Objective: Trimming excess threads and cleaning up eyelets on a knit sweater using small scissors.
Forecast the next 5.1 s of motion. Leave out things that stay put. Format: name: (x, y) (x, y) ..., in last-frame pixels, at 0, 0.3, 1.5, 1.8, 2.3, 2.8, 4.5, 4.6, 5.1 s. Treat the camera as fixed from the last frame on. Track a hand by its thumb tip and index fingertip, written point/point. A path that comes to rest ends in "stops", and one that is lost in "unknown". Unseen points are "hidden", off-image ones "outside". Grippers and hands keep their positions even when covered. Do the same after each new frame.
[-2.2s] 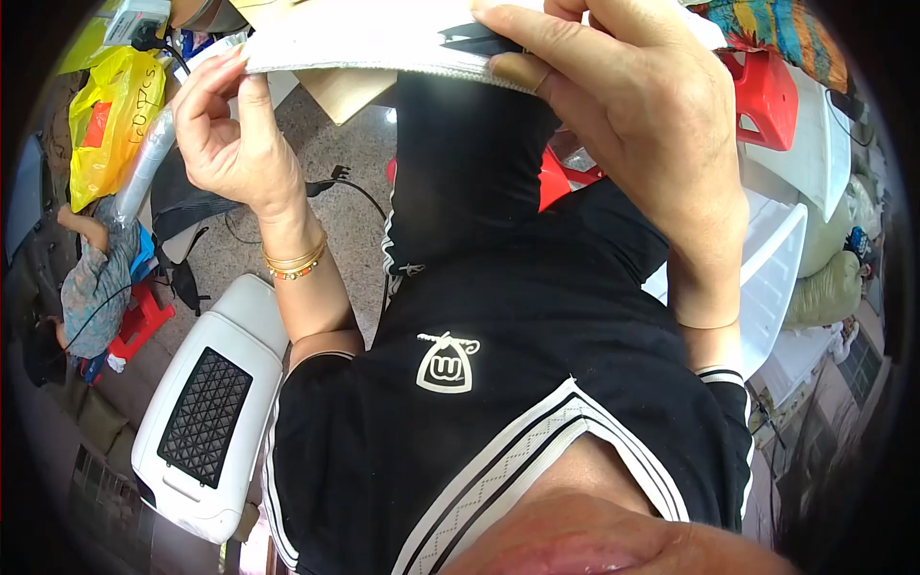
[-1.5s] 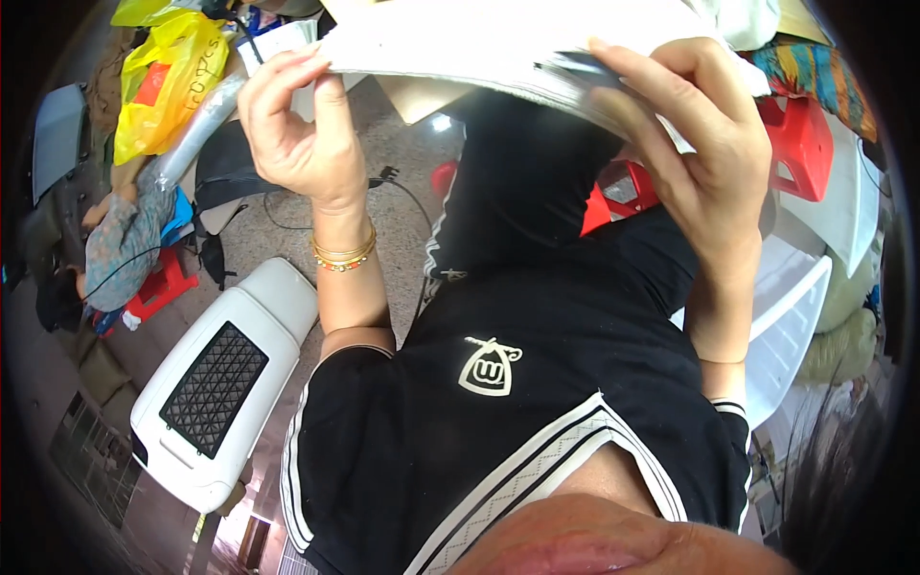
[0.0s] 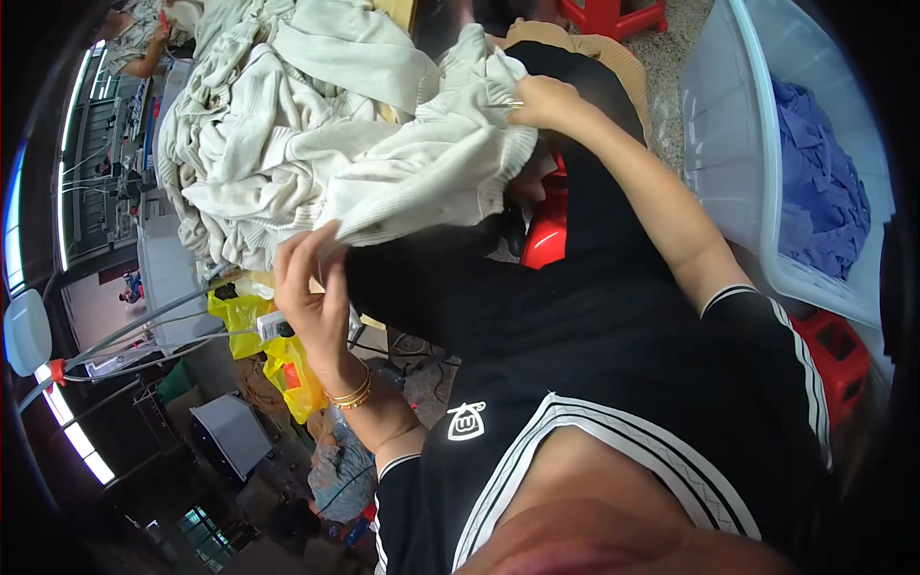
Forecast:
small black thread snips: hidden outside (599, 79) (599, 91) (518, 90) (297, 210) (393, 169) stops
white knit sweater: (424, 158) (415, 130) (349, 186) (349, 186) (349, 186) (349, 186) hidden hidden hidden
white knit sweater: (237, 122) (237, 122) (237, 122) (237, 86) (173, 165) (304, 265) (393, 245) (388, 246) (394, 239)
left hand: (333, 257)/(330, 226) (398, 223)/(314, 128) (151, 69)/(147, 68) (245, 74)/(232, 79) (165, 213)/(181, 194) (333, 459)/(288, 396) (366, 223)/(360, 216) (361, 223)/(356, 219) (353, 220)/(351, 214)
right hand: (511, 123)/(523, 109) (410, 14)/(380, 5) (571, 78)/(564, 73) (576, 87)/(570, 80) (501, 97)/(481, 83) (295, 205)/(249, 237) (380, 195)/(362, 190) (377, 206)/(348, 185) (372, 194)/(367, 194)

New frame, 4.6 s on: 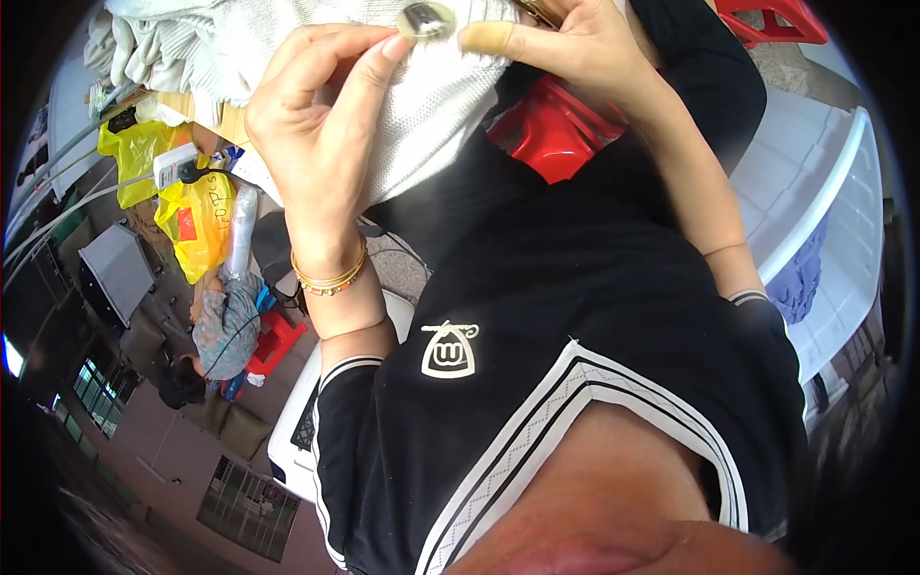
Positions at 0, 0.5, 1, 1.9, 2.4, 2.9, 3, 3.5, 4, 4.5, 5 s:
small black thread snips: (535, 11) (522, 1) (521, 2) (471, 17) (565, 9) (428, 100) (405, 101) (411, 63) (395, 69) (361, 99) (359, 98)
white knit sweater: (417, 93) (432, 87) (433, 79) (428, 86) (382, 113) (384, 136) (393, 138) (401, 125) (404, 119) (385, 129) (381, 122)
left hand: (406, 47)/(400, 36) (403, 37)/(402, 25) (388, 29)/(388, 16) (391, 27)/(388, 17) (220, 90)/(218, 67) (365, 134)/(337, 101) (365, 131)/(338, 97) (361, 114)/(334, 95) (356, 98)/(336, 93) (335, 97)/(317, 98) (335, 108)/(312, 112)
right hand: (468, 37)/outside (458, 11)/(436, 5) (508, 25)/outside (478, 24)/outside (529, 22)/outside (438, 117)/(370, 48) (424, 105)/(354, 58) (401, 79)/(358, 61) (386, 91)/(348, 68) (383, 125)/(344, 65) (385, 119)/(357, 67)

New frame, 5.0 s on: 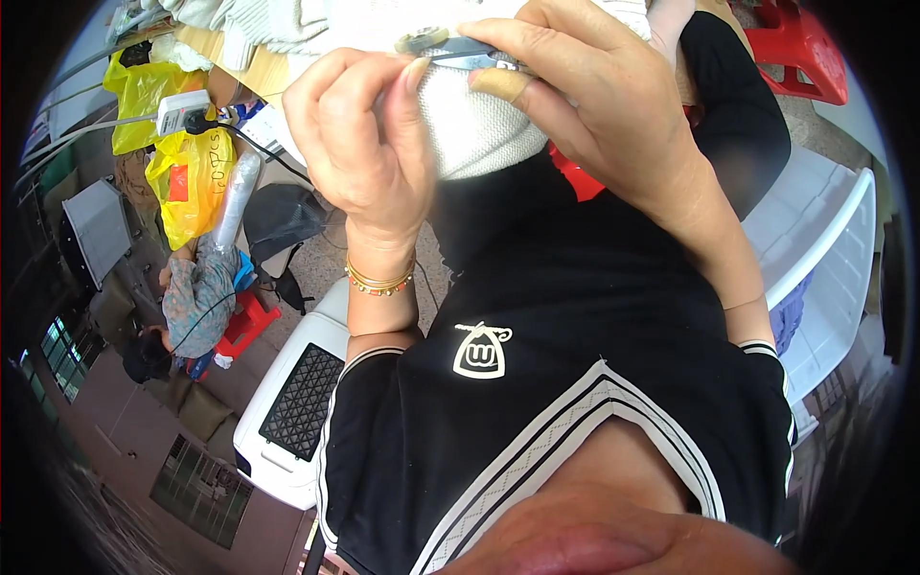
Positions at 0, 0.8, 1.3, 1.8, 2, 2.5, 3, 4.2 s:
small black thread snips: (471, 55) (548, 65) (704, 26) (665, 47) (555, 86) (533, 69) (519, 42) (550, 58)
white knit sweater: (460, 93) (426, 105) (506, 98) (505, 80) (478, 92) (480, 87) (480, 78) (496, 93)
left hand: (418, 64)/(399, 57) (302, 122)/(320, 96) (382, 143)/(365, 91) (434, 96)/(429, 69) (445, 73)/(445, 43) (448, 68)/(446, 40) (458, 44)/(444, 31) (465, 50)/(452, 39)
right hand: (493, 85)/(480, 21) (523, 84)/(518, 23) (702, 24)/outside (648, 34)/outside (550, 88)/(520, 26) (524, 44)/(507, 22) (522, 42)/(505, 16) (546, 82)/(552, 33)

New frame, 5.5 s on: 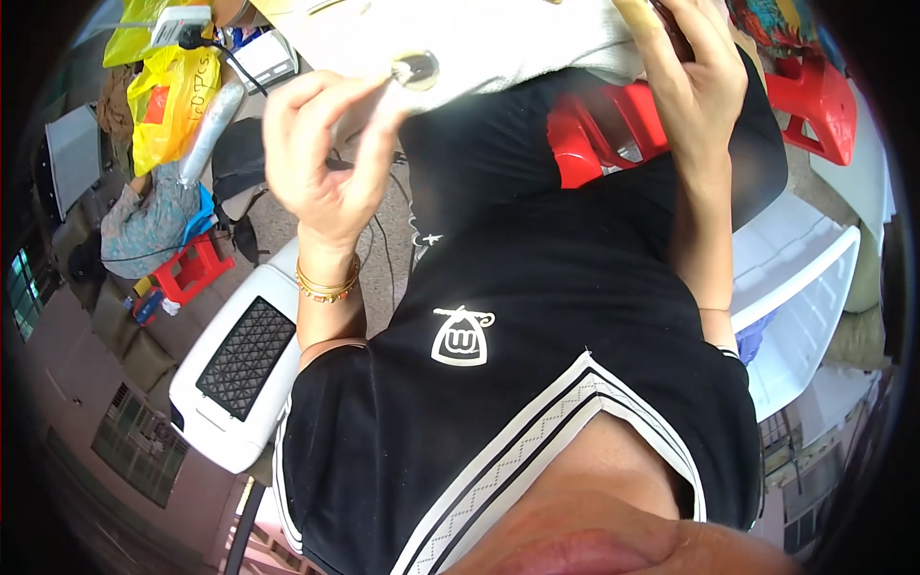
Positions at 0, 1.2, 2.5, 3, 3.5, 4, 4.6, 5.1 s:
small black thread snips: (670, 26) (428, 44) outside (631, 28) (673, 36) (515, 22) (511, 23) (524, 38)
white knit sweater: (489, 40) (399, 60) (436, 44) (434, 48) (499, 10) (470, 19) (463, 31) (429, 26)
left hand: (395, 109)/(371, 77) (375, 64)/(367, 54) (366, 113)/(366, 91) (298, 138)/(299, 40) (410, 18)/(408, 1) (416, 29)/(413, 4) (420, 31)/(421, 3) (454, 50)/(429, 9)
right hand: (621, 4)/outside (448, 79)/(431, 10) (534, 12)/outside (573, 18)/outside (615, 14)/outside (529, 56)/outside (521, 59)/outside (497, 65)/outside

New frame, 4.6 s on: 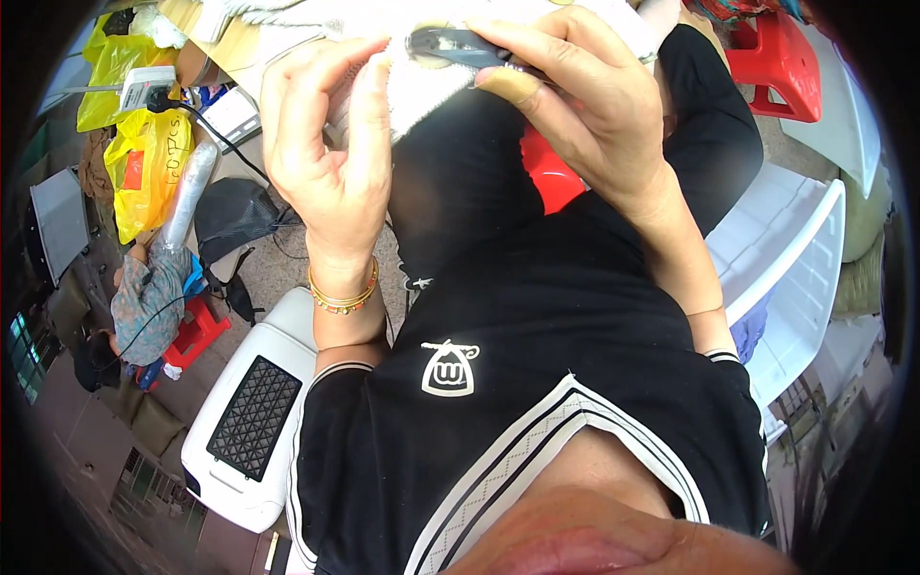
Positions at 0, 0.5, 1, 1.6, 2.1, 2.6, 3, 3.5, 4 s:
small black thread snips: (471, 49) (487, 63) (496, 16) outside (483, 34) (463, 24) (468, 23) (523, 19) (575, 22)
white knit sweater: (424, 65) (388, 64) (406, 35) outside (428, 30) (422, 26) (426, 22) (389, 55) (405, 72)
left hand: (381, 70)/(377, 41) (417, 86)/(386, 47) (412, 60)/(395, 19) (420, 29)/(401, 8) (395, 21)/(380, 15) (400, 30)/(381, 20) (412, 37)/(397, 24) (264, 74)/(285, 56) (309, 119)/(303, 81)
right hand: (487, 86)/(478, 9) (463, 96)/(459, 8) (469, 27)/outside (466, 4)/outside (476, 50)/outside (483, 61)/outside (487, 55)/(492, 1) (507, 47)/outside (542, 36)/(550, 16)

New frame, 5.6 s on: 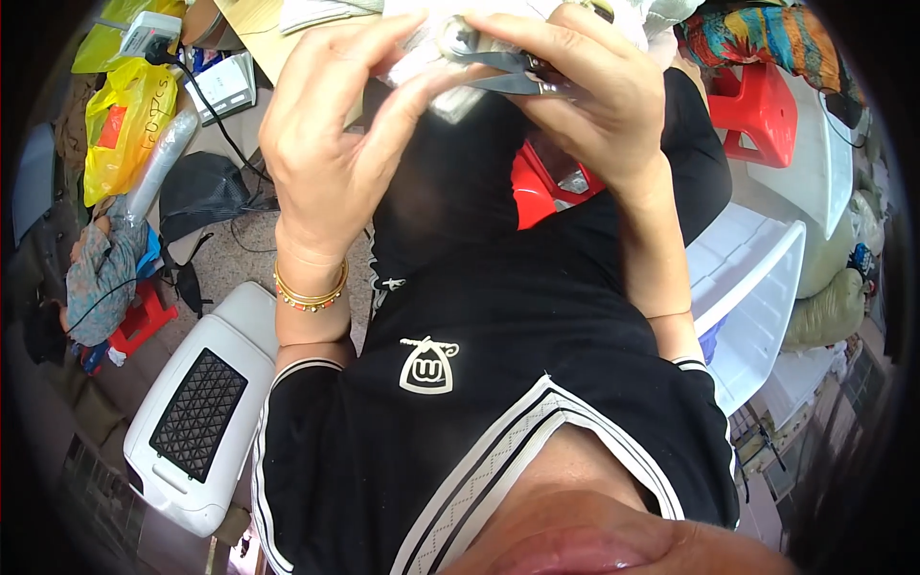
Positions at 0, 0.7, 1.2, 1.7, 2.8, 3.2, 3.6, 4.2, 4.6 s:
small black thread snips: (510, 73) (515, 35) (512, 35) (511, 35) (500, 39) (523, 34) (504, 19) stops
white knit sweater: (446, 43) (454, 32) (450, 29) (450, 36) (448, 18) (465, 13) (471, 2) (455, 0) outside
left hand: (428, 67)/(426, 26) (415, 41)/(416, 24) (406, 25)/(394, 16) (423, 35)/(418, 16) (403, 15)/(391, 6) (402, 12)/(385, 3) (419, 7)/outside (422, 16)/(417, 7) (440, 28)/(433, 17)
right hand: (520, 84)/(491, 2) (491, 38)/(484, 3) (485, 37)/(481, 2) (481, 39)/(480, 1) (507, 71)/(525, 17) (505, 48)/outside (525, 47)/(547, 36) unknown

